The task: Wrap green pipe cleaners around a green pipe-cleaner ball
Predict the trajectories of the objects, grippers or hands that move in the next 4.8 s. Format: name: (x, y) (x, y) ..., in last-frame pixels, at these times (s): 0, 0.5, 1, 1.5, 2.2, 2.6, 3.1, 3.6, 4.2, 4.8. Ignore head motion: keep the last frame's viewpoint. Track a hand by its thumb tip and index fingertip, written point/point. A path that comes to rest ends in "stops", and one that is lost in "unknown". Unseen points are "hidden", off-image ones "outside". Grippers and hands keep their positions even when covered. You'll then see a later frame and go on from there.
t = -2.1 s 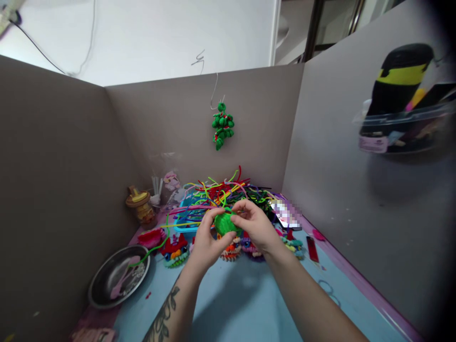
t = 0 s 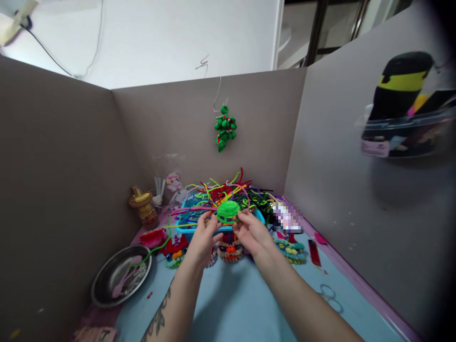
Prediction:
green pipe-cleaner ball: (228, 211) (223, 215) (227, 210) (223, 218) (221, 219) (216, 217) (216, 218) (218, 221) (215, 222) (227, 216)
left hand: (216, 214)/(213, 212) (224, 220)/(220, 211) (209, 212)/(211, 203) (228, 226)/(218, 205) (229, 224)/(217, 209) (215, 215)/(209, 206) (219, 217)/(212, 208) (223, 218)/(215, 209) (220, 217)/(213, 210) (217, 215)/(219, 215)
right hand: (236, 212)/(243, 212) (230, 220)/(239, 216) (233, 219)/(241, 206) (232, 227)/(231, 217) (233, 225)/(230, 214) (233, 223)/(230, 218) (228, 228)/(222, 227) (230, 228)/(223, 228) (230, 226)/(222, 224) (233, 213)/(234, 217)

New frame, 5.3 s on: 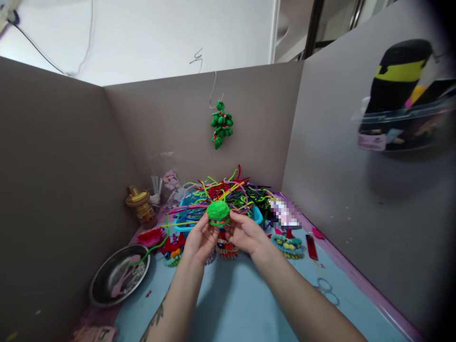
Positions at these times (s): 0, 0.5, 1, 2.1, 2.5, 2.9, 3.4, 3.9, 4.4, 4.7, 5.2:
green pipe-cleaner ball: (219, 213) (218, 216) (218, 214) (174, 209) (151, 210) (217, 217) (227, 259) (231, 257) (237, 263) stops
green pipe cleaner: (157, 246) (157, 246) (157, 246) hidden hidden (314, 259) (303, 306) (250, 266) (301, 306) (308, 315) (276, 312)
left hand: (211, 214)/(210, 211) (212, 217)/(207, 201) (202, 209)/(203, 201) (167, 220)/(155, 196) (134, 224)/(137, 195) (203, 214)/(201, 203) (221, 262)/(213, 243) (227, 265)/(219, 250) (238, 271)/(226, 256) (241, 274)/(225, 254) (242, 284)/(229, 256)
right hand: (228, 211)/(227, 213) (225, 216)/(224, 207) (226, 212)/(223, 210) (185, 215)/(178, 199) (181, 187)/(183, 185) (263, 230)/(264, 217) (250, 268)/(243, 260) (249, 272)/(247, 273) (248, 279)/(248, 285) (246, 284)/(249, 291) (250, 283)/(254, 290)

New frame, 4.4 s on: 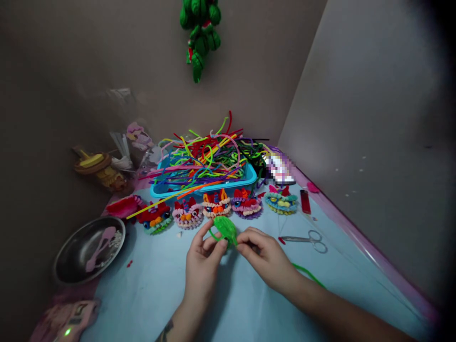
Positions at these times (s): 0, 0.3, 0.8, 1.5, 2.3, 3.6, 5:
green pipe-cleaner ball: (224, 229) (224, 228) (227, 229) (232, 232) (228, 228) (199, 220) (216, 223)
green pipe cleaner: (296, 267) (303, 275) (267, 274) (271, 275) (298, 274) (244, 228) (258, 229)
left hand: (226, 239)/(212, 221) (229, 241)/(211, 220) (230, 249)/(216, 222) (234, 248)/(219, 219) (235, 242)/(217, 224) (199, 228)/(195, 219) (212, 234)/(212, 231)
right hand: (238, 244)/(238, 250) (235, 250)/(239, 256) (240, 249)/(244, 255) (244, 248)/(248, 251) (237, 245)/(240, 255) (254, 227)/(248, 230) (258, 221)/(263, 228)

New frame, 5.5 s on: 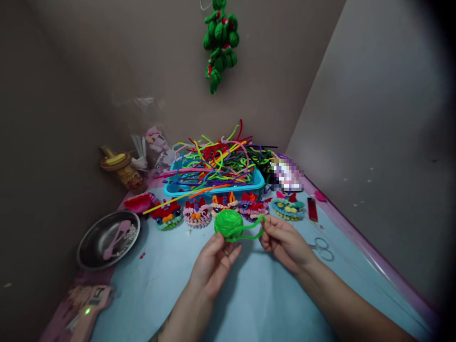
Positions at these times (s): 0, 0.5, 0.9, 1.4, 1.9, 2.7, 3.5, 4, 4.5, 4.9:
green pipe-cleaner ball: (229, 224) (236, 230) (237, 232) (221, 223) (234, 228) (229, 227) (229, 227) (231, 230) (229, 230) (226, 228)
green pipe cleaner: (261, 228) (263, 233) (267, 250) (249, 232) (257, 228) (213, 270) (221, 273) (226, 278) (257, 265) (264, 265)
left hand: (224, 235)/(224, 231) (229, 236)/(229, 231) (233, 238)/(229, 227) (221, 232)/(207, 222) (235, 242)/(218, 232) (231, 236)/(221, 227) (229, 234)/(223, 229) (234, 237)/(231, 233) stops
right hand: (261, 222)/(266, 230) (256, 228)/(261, 230) (255, 235)/(260, 235) (257, 247)/(256, 245) (245, 248)/(241, 249) (258, 251)/(252, 245) (249, 239)/(244, 241) (249, 240)/(243, 242) (246, 244)/(239, 248) (242, 246)/(238, 233)

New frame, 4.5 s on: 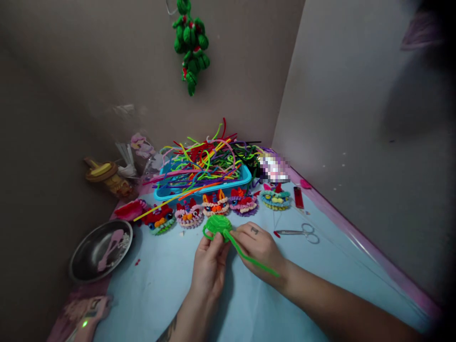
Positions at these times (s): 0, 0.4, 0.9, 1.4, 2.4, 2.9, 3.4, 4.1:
green pipe cleaner: (246, 256) (252, 255) (232, 265) (246, 264) (251, 257) (256, 251) (250, 251) (264, 252)
right hand: (234, 238)/(229, 243) (231, 240)/(226, 229) (234, 241)/(227, 233) (234, 234)/(230, 238) (235, 232)/(230, 236) (229, 232)/(228, 228) (231, 227)/(232, 224) (231, 233)/(232, 240)

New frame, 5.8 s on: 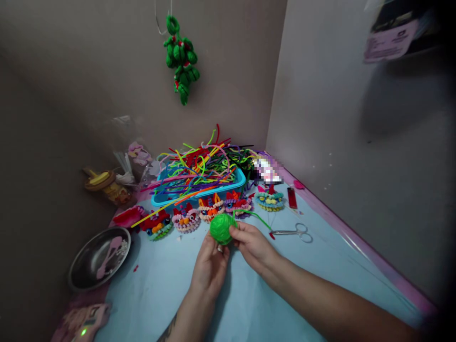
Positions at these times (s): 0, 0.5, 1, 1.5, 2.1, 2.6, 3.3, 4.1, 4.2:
green pipe-cleaner ball: (223, 229) (223, 239) (224, 240) (222, 241) (223, 235) (225, 228) (223, 230) (221, 239) (220, 239)
green pipe cleaner: (252, 214) (244, 206) (242, 205) (240, 201) (236, 202) (238, 200) (239, 201) (253, 210) (251, 207)
left hand: (212, 233)/(216, 225) (227, 246)/(218, 225) (229, 249)/(220, 227) (233, 254)/(219, 226) (228, 251)/(207, 221) (222, 241)/(215, 223) (212, 236)/(208, 222) (231, 250)/(219, 223) (230, 250)/(219, 224)
right hand: (229, 226)/(228, 230) (229, 239)/(227, 241) (226, 245)/(227, 245) (226, 250)/(230, 251) (232, 232)/(231, 236) (235, 226)/(234, 226) (233, 231)/(232, 232) (232, 249)/(233, 256) (230, 248)/(232, 254)

